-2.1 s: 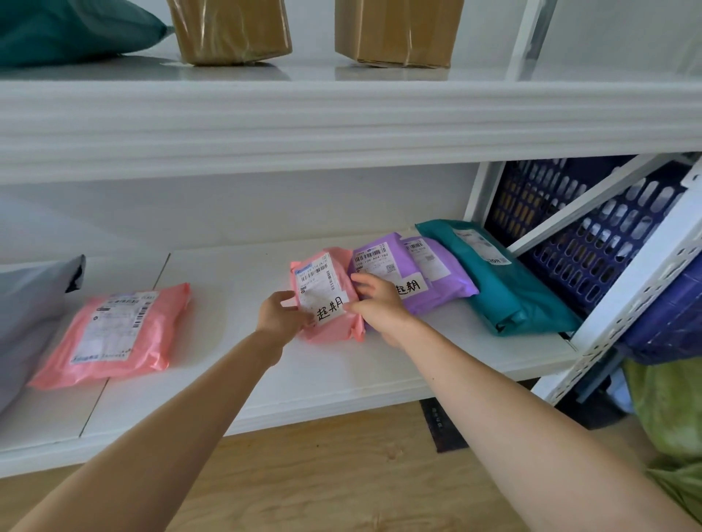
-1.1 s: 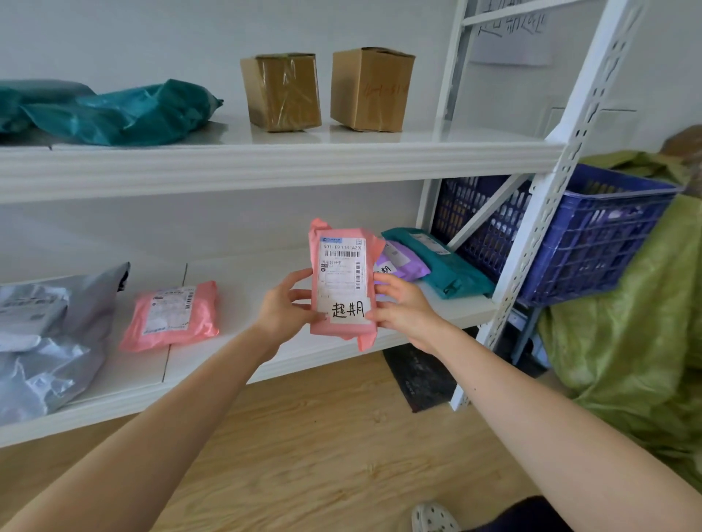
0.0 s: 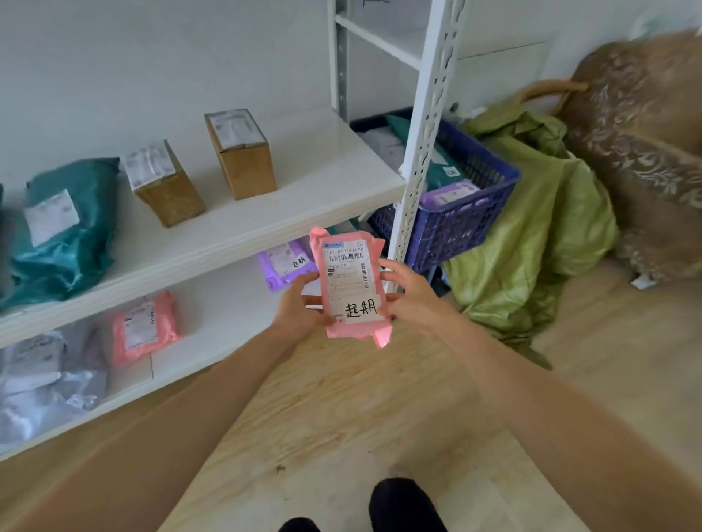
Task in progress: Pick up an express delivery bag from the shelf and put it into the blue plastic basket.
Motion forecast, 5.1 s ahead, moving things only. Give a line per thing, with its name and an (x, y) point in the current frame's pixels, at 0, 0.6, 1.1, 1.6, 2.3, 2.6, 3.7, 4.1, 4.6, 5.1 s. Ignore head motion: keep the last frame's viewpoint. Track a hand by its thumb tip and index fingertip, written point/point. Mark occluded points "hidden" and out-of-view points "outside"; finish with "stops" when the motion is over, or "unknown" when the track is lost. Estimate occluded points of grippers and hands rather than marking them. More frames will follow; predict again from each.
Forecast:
pink delivery bag with handwritten label: (352, 284) (465, 263) (676, 245) (700, 227) (550, 146) (516, 137) (455, 127) (450, 152) (455, 179) (449, 194)
left hand: (331, 326)/(322, 276) (437, 322)/(419, 240) (683, 316)/(622, 241) outside/(691, 232) (547, 149)/(537, 154) (515, 146)/(515, 143) (478, 127)/(470, 124) (471, 148)/(465, 156) (441, 173)/(428, 180) (434, 190)/(424, 192)
right hand: (379, 316)/(375, 264) (530, 332)/(518, 241) outside outside (601, 156)/(582, 125) (561, 136)/(551, 120) (486, 111)/(481, 112) (479, 134)/(476, 131) (478, 159)/(473, 158) (468, 174)/(466, 172)

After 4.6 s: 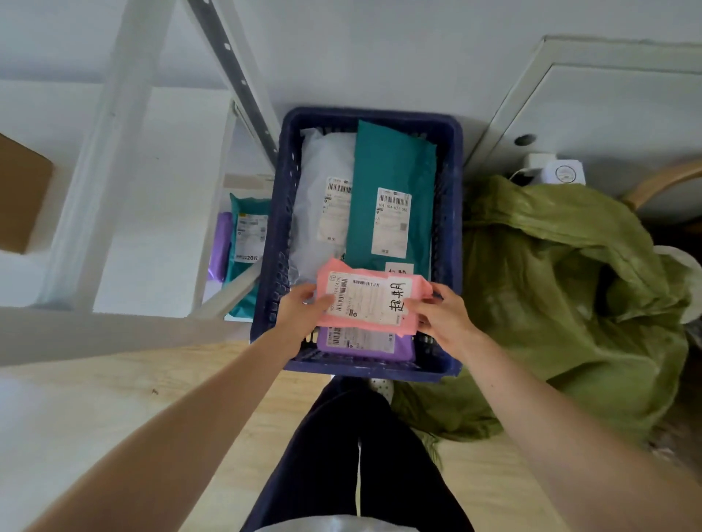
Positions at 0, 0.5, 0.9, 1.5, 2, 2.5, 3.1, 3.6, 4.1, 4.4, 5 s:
left hand: (329, 297)/(320, 287) (327, 301)/(321, 289) (330, 295)/(324, 284) (334, 298)/(324, 281) (335, 285)/(326, 267) (351, 291)/(347, 267) (301, 376)/(301, 338) outside/(155, 493) outside/(31, 523) outside (72, 361)/(73, 336)
right hand: (404, 305)/(414, 287) (401, 299)/(408, 290) (401, 295)/(414, 287) (399, 296)/(419, 283) (406, 293)/(428, 275) (406, 304)/(429, 272) (374, 410)/(402, 357) outside/(284, 481) outside/(157, 499) outside/(92, 468) (110, 368)/(134, 332)

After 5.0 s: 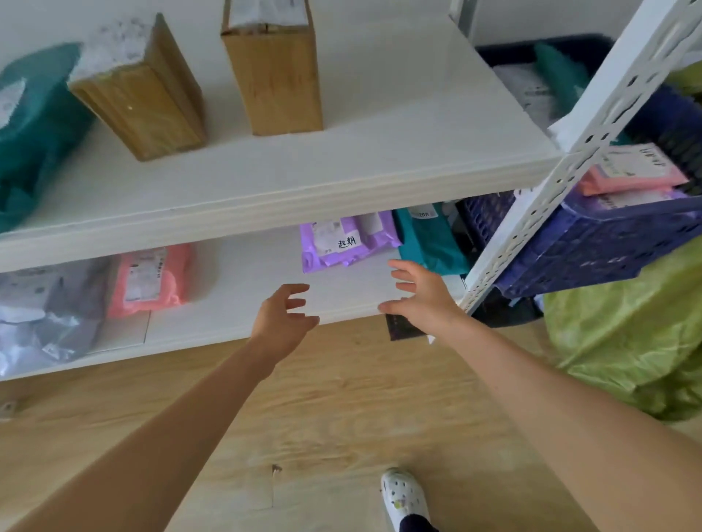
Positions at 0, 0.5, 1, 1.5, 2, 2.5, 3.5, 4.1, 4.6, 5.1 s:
purple delivery bag with handwritten label: (332, 241) (332, 241) (333, 235) (338, 258) (343, 297) (342, 299) outside hidden hidden outside
left hand: (317, 315)/(310, 285) (318, 274)/(308, 253) (326, 249)/(307, 234) (329, 273)/(310, 254) (325, 307)/(319, 302) (324, 328)/(305, 295) outside/(520, 280) unknown
right hand: (376, 307)/(388, 260) (356, 272)/(368, 235) (352, 245)/(353, 218) (362, 273)/(363, 238) (373, 317)/(371, 278) (375, 332)/(373, 283) unknown

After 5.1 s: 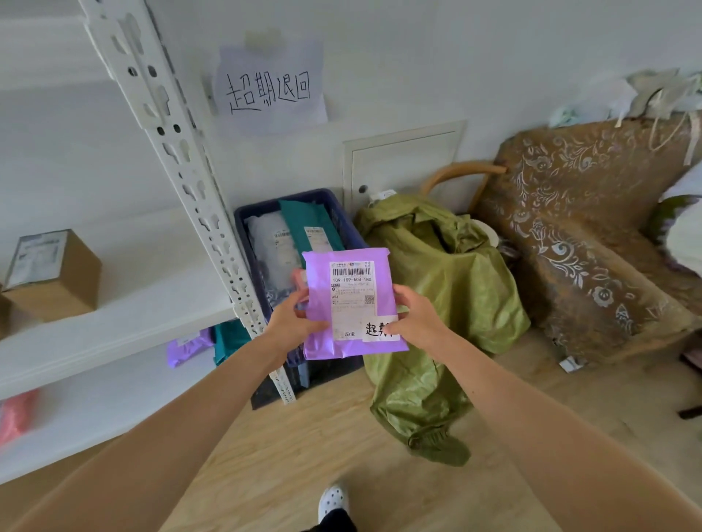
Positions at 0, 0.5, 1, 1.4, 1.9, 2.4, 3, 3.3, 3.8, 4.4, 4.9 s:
purple delivery bag with handwritten label: (351, 303) (343, 257) (340, 226) (328, 220) (312, 229) (309, 240) stops
left hand: (327, 330)/(311, 292) (324, 279)/(316, 251) (323, 248)/(307, 228) (312, 240)/(299, 226) (292, 247)/(285, 226) (289, 255)/(284, 237) (289, 257)/(284, 237) (282, 247)/(279, 232) (301, 227)/(295, 211) (333, 249)/(324, 225) (339, 312)/(323, 285)
right hand: (384, 332)/(385, 291) (372, 278)/(371, 247) (372, 241)/(364, 213) (354, 231)/(345, 206) (331, 238)/(325, 217) (330, 250)/(323, 231) (330, 248)/(326, 231) (329, 234)/(330, 218) (339, 219)/(337, 198) (369, 232)/(366, 202) (374, 293)/(366, 255)

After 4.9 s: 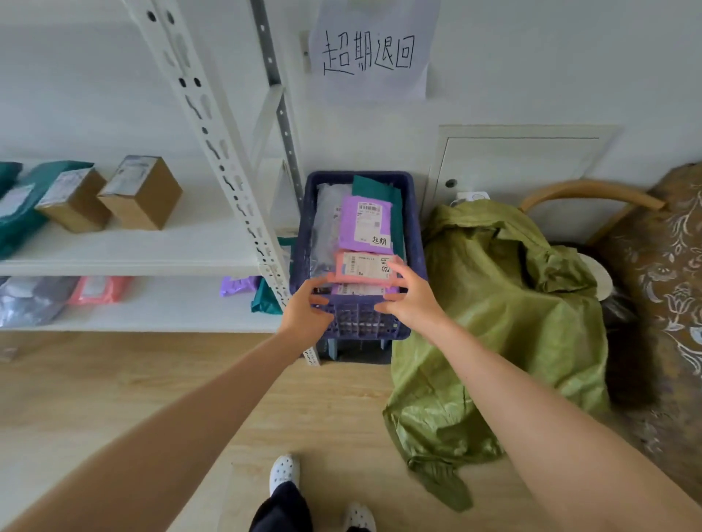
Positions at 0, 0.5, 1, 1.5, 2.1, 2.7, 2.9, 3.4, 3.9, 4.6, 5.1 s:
purple delivery bag with plain label: (239, 285) (239, 285) (239, 285) (239, 285) (239, 285) (239, 285) (244, 271) (242, 274) (220, 304) (195, 306) (162, 300)
left hand: (328, 314)/(325, 280) (223, 353)/(218, 315) (87, 359)/(95, 322) (108, 328)/(113, 308) (162, 314)/(165, 300) (217, 296)/(212, 278) (225, 293)/(219, 273) (223, 293)/(216, 277) (195, 329)/(195, 311) (165, 342)/(164, 314) (135, 338)/(130, 309)
right hand: (373, 309)/(386, 263) (282, 347)/(300, 301) (145, 355)/(180, 308) (155, 338)/(182, 304) (200, 323)/(220, 300) (233, 294)/(247, 274) (240, 287)/(257, 268) (238, 296)/(253, 276) (210, 327)/(228, 305) (186, 347)/(200, 319) (158, 344)/(167, 311)

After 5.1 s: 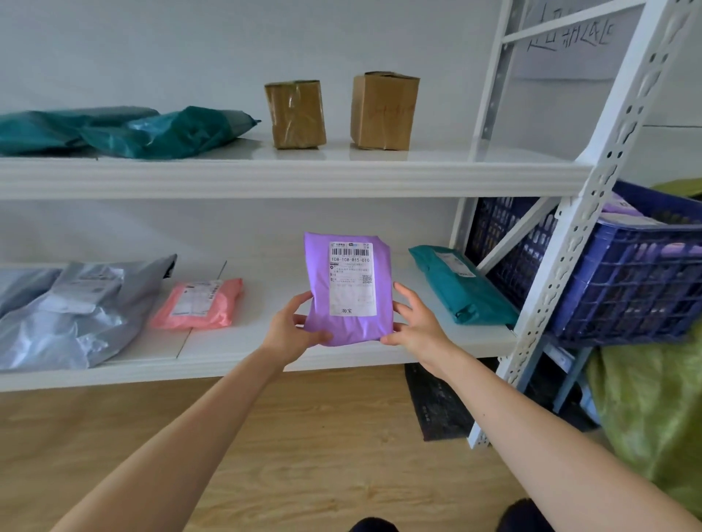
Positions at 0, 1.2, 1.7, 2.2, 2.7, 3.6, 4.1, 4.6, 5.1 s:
purple delivery bag with plain label: (349, 289) (271, 306) stops
long teal delivery bag: (463, 285) (463, 285) (463, 285) (463, 285) (463, 285) (463, 283) (450, 289) (438, 298) (444, 308)
left hand: (331, 337)/(315, 292) (253, 327)/(237, 316) (269, 311)/(253, 288) (347, 275)/(333, 256) (425, 270)/(410, 254) (464, 281)/(439, 281) (451, 295)/(424, 291) (428, 316)/(401, 300) (430, 338)/(418, 323)
right hand: (379, 341)/(391, 283) (292, 326)/(303, 299) (301, 318)/(312, 288) (375, 288)/(385, 258) (455, 283)/(466, 255) (479, 286)/(481, 279) (470, 300)/(465, 296) (461, 322)/(464, 305) (469, 339)/(477, 300)

